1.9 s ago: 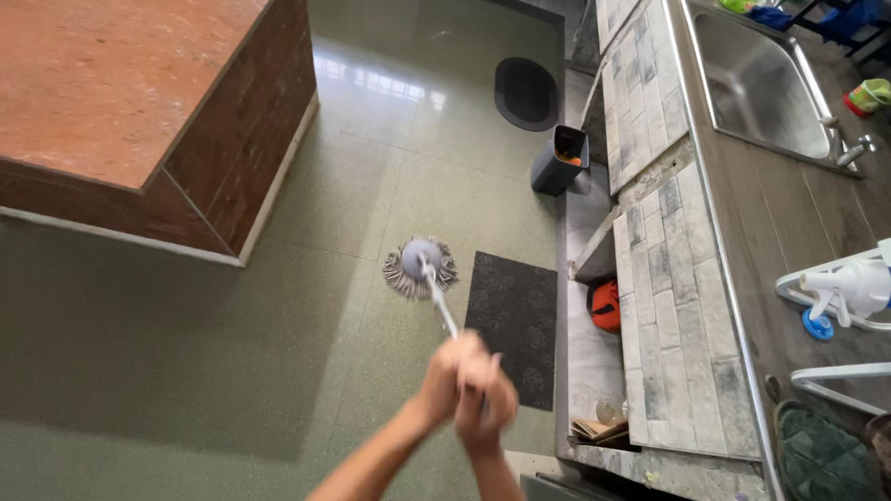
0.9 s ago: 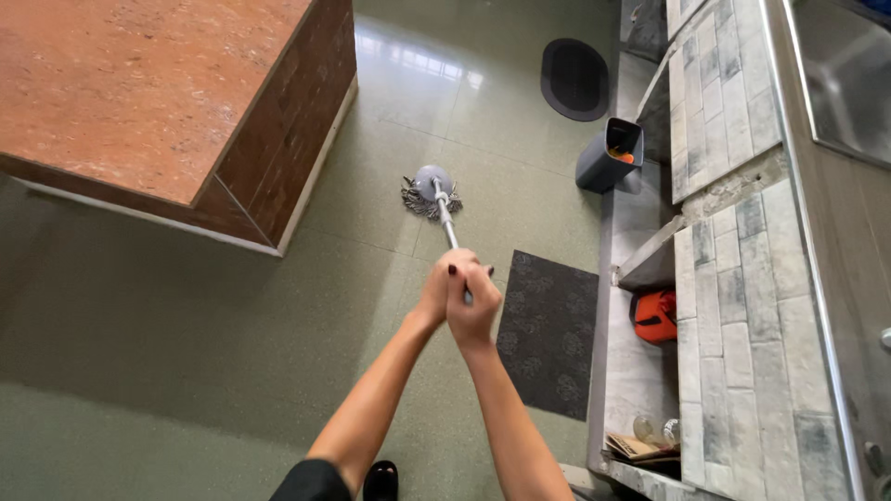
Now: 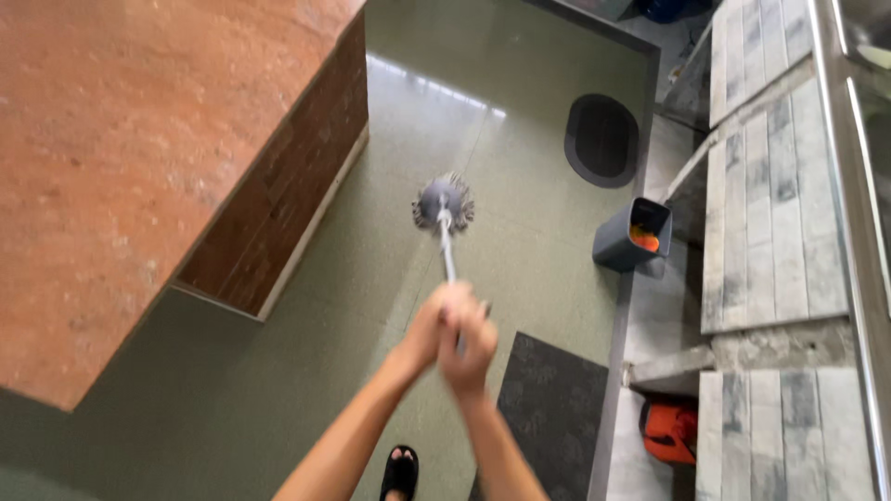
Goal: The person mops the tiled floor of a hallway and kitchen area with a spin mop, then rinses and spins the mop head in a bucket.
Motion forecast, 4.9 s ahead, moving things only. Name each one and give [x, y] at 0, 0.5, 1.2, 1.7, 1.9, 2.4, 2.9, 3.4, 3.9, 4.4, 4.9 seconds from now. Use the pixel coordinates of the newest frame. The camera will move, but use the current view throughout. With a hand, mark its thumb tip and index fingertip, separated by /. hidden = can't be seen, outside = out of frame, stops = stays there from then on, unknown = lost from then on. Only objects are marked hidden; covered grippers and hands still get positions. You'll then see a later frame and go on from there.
gray spin mop with metal handle: [447, 245] [425, 175] [281, 185] [367, 249] [437, 207] [520, 271] [595, 273] [637, 290] [635, 303] [649, 314] [659, 331]
left hand: [475, 306]/[461, 317] [460, 221]/[459, 221] [329, 275]/[320, 281] [398, 300]/[390, 306] [437, 288]/[428, 293] [503, 335]/[489, 335] [525, 319]/[529, 332] [607, 350]/[601, 350] [607, 354]/[604, 345] [630, 384]/[619, 376] [651, 403]/[636, 399]
right hand: [450, 311]/[449, 314] [449, 215]/[446, 228] [250, 245]/[254, 253] [263, 306]/[272, 328] [365, 256]/[371, 269] [454, 318]/[463, 338] [539, 304]/[541, 330] [575, 308]/[580, 329] [612, 315]/[603, 322] [634, 358]/[628, 363] [651, 392]/[642, 395]

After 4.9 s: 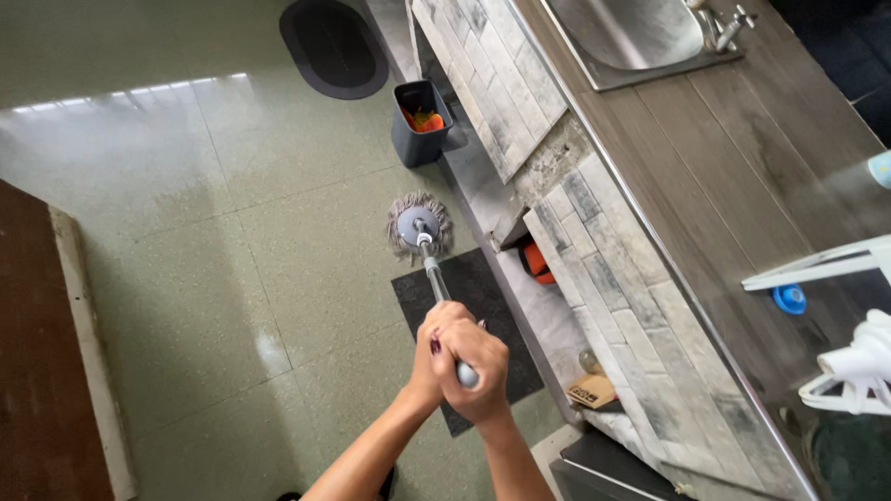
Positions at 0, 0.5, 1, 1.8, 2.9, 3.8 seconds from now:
gray spin mop with metal handle: [432, 264] [457, 244] [466, 227] [529, 241] [511, 219] [518, 275]
left hand: [470, 327]/[460, 330] [513, 311]/[507, 314] [522, 300]/[518, 274] [608, 303]/[594, 290] [584, 268]/[572, 262] [599, 354]/[591, 338]
right hand: [449, 338]/[446, 343] [498, 326]/[493, 325] [509, 301]/[508, 299] [611, 315]/[604, 312] [580, 274]/[583, 280] [609, 374]/[613, 375]

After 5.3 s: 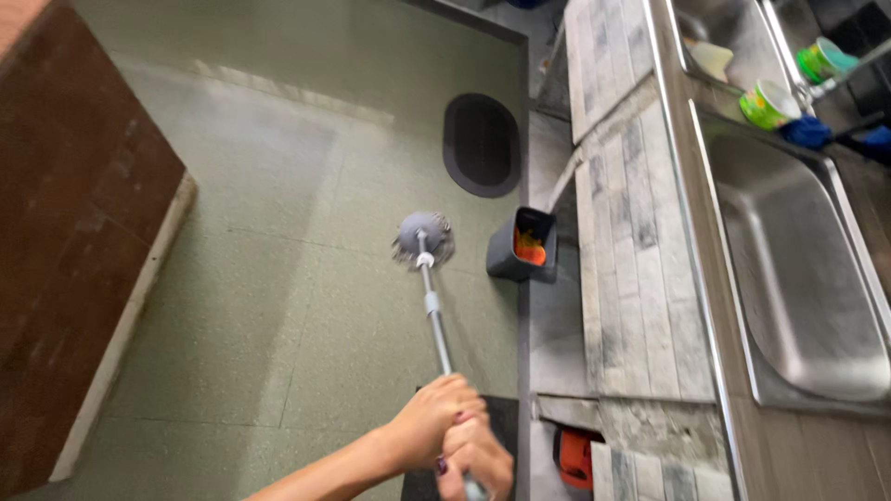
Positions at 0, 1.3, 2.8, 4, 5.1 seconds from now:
gray spin mop with metal handle: [432, 302] [462, 82] outside outside outside
left hand: [468, 434]/[470, 419] [492, 153]/[487, 141] outside outside outside
right hand: [453, 437]/[455, 449] [483, 127]/[484, 130] outside outside outside

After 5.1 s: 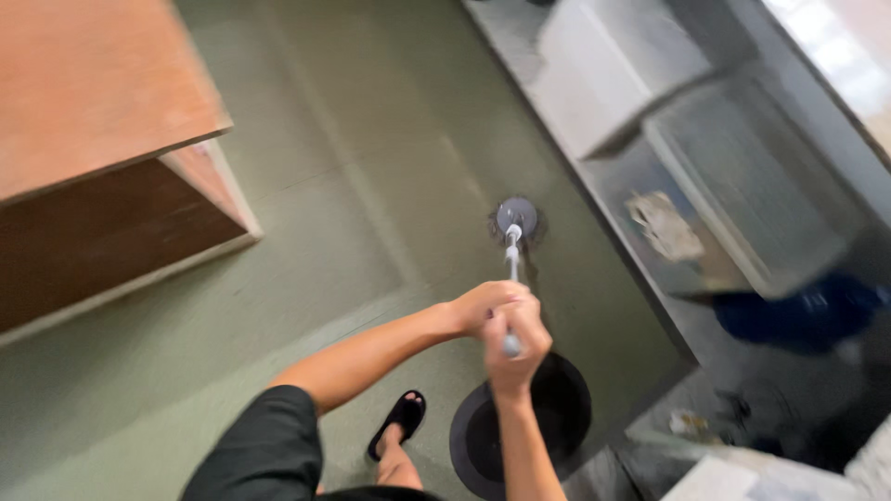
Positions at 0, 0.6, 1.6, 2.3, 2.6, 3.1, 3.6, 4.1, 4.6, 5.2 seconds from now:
gray spin mop with metal handle: [512, 255] [158, 390] outside hidden hidden hidden hidden hidden hidden hidden
left hand: [516, 334]/[520, 321] outside outside unknown
right hand: [498, 315]/[497, 320] [210, 444]/[179, 384] outside unknown

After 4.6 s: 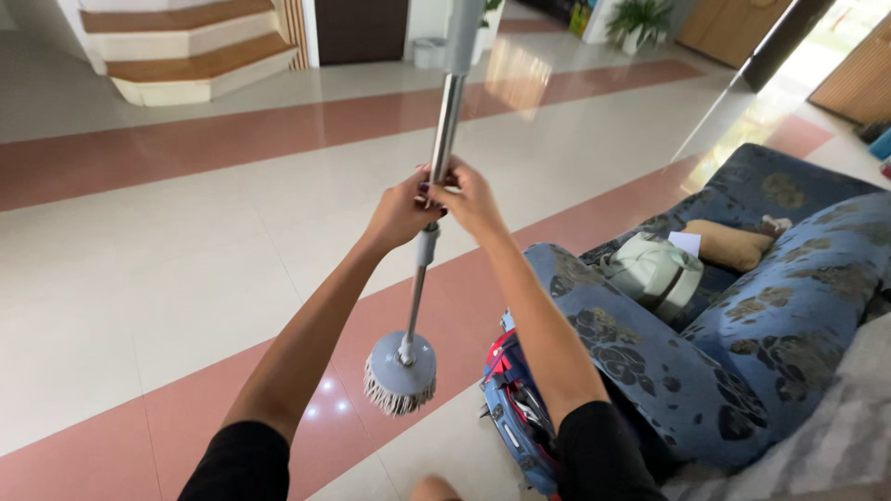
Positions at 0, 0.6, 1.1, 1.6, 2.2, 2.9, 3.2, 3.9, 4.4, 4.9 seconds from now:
gray spin mop with metal handle: [434, 206] [432, 79] [426, 30] [427, 4] outside outside outside outside outside outside
left hand: [440, 212]/[437, 181] [436, 80]/[434, 71] [430, 28]/[431, 18] [430, 6]/outside outside outside outside outside outside outside
right hand: [431, 189]/[427, 171] [430, 68]/[425, 52] [426, 24]/[425, 8] outside outside outside outside outside outside outside

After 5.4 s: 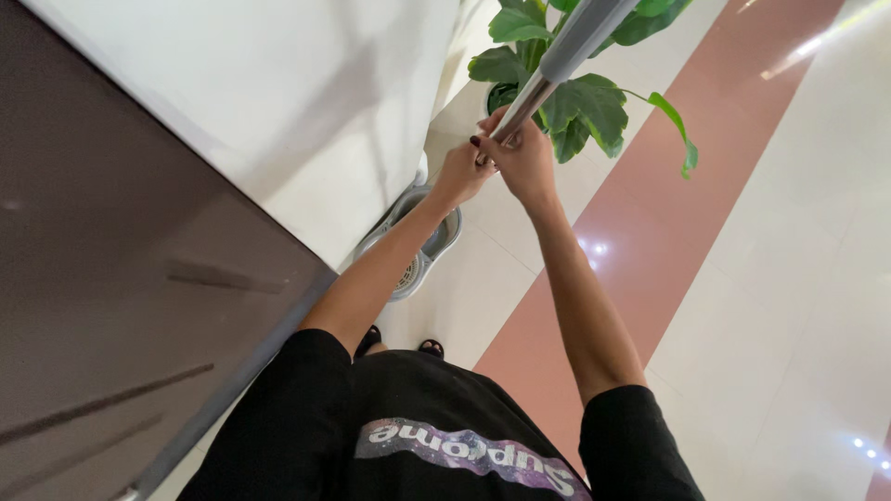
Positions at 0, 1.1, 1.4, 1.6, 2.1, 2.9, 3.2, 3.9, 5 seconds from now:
gray spin mop with metal handle: [482, 157] [469, 162] [472, 139] [468, 141] [460, 151] [466, 157] [476, 148] [462, 164] [450, 199]
left hand: [493, 163]/[485, 157] [469, 178]/[462, 157] [481, 150]/[473, 132] [480, 149]/[468, 143] [463, 165]/[460, 156] [470, 169]/[465, 164] [480, 159]/[479, 146] [467, 177]/[462, 168] [455, 212]/[453, 171]
right hand: [479, 141]/[492, 123] [473, 134]/[485, 117] [481, 100]/[501, 75] [477, 107]/[494, 80] [464, 129]/[475, 106] [471, 138]/[483, 117] [484, 124]/[499, 101] [469, 146]/[478, 128] [452, 186]/[461, 173]

